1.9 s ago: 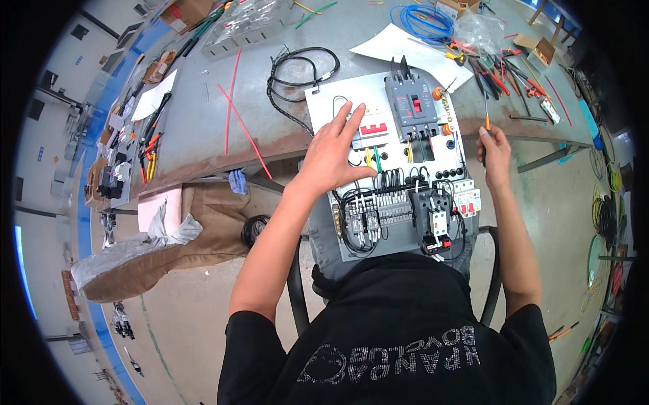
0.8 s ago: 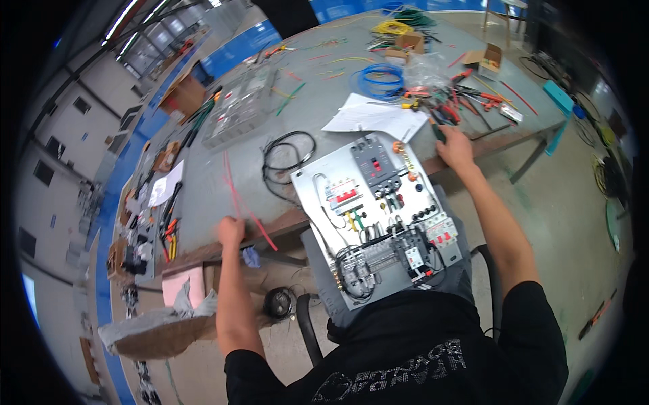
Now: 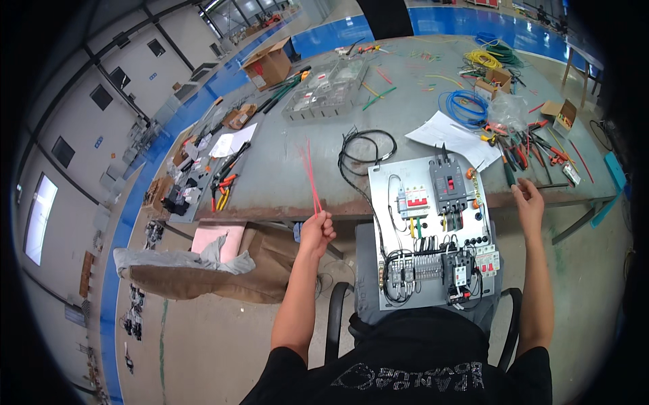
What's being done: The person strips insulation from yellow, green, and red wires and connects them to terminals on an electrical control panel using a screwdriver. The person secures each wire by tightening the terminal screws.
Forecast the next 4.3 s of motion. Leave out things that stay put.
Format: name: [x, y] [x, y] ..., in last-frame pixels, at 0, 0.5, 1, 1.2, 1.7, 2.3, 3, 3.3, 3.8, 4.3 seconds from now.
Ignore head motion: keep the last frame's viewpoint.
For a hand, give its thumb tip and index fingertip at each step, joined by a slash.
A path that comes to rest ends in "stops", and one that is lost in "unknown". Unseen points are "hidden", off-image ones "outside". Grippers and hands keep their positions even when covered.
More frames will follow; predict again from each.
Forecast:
pair of red wires: [315, 197] [459, 186] [471, 197] [477, 204] [480, 223] [476, 230] [463, 235] [465, 233] [461, 237] [461, 239]
left hand: [323, 210]/[329, 216] [395, 255]/[394, 266] [407, 248]/[418, 246] [419, 244]/[432, 243] [418, 258]/[429, 258] [423, 257]/[434, 251] [443, 239]/[447, 220] [444, 237]/[449, 216] [439, 240]/[447, 232] [438, 242]/[448, 237]
right hand: [513, 187]/[516, 180] [452, 172]/[438, 166] [470, 190]/[454, 195] [478, 190]/[472, 167] [509, 179]/[520, 140] [504, 186]/[518, 147] [488, 191]/[501, 156] [484, 195]/[497, 156] [491, 205]/[495, 163] [498, 207]/[497, 169]

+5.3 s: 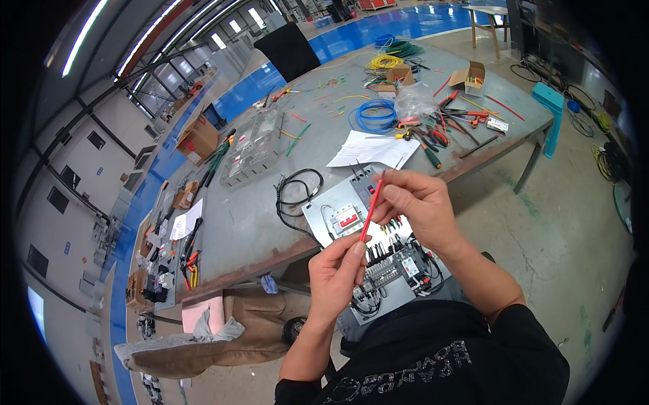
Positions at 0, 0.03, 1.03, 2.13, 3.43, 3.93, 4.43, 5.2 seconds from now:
right hand: [387, 188]/[373, 179] [385, 190]/[370, 184] [375, 185]/[360, 197] [372, 189]/[359, 196] [371, 205]/[371, 206] [369, 205]/[372, 209] [370, 196]/[362, 195] [371, 200]/[363, 197]

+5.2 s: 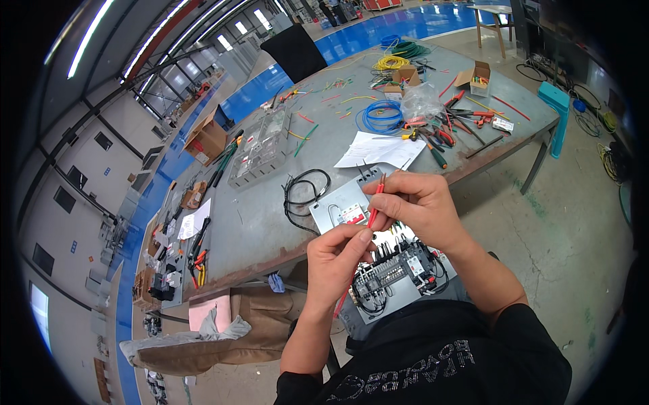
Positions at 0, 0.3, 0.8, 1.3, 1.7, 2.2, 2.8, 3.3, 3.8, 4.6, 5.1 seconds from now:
left hand: [365, 233]/[372, 232] [366, 235]/[374, 230] [367, 235]/[374, 232] [365, 235]/[374, 234] [363, 232]/[369, 231] [366, 230]/[370, 230] [366, 231]/[371, 231] [366, 230]/[371, 230] [367, 228]/[371, 216] stops
right hand: [377, 199]/[369, 197] [377, 199]/[368, 170] [377, 203]/[369, 168] [376, 206]/[374, 168] [387, 185]/[370, 167] [385, 190]/[362, 198] [380, 198]/[364, 200] [380, 192]/[365, 202] [386, 185]/[367, 197] [401, 191]/[374, 199] [401, 190]/[374, 200]

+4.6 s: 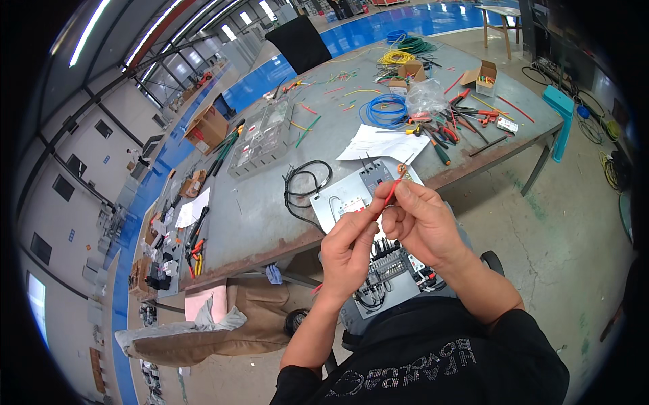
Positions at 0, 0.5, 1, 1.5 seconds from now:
pair of red wires: [370, 221] [369, 223] [367, 221] [345, 233]
left hand: [375, 226]/[376, 202] [373, 225]/[376, 204] [372, 223]/[381, 206] [361, 237]/[378, 219]
right hand: [407, 185]/[379, 192] [407, 183]/[380, 193] [412, 183]/[382, 195] [414, 193]/[390, 216]

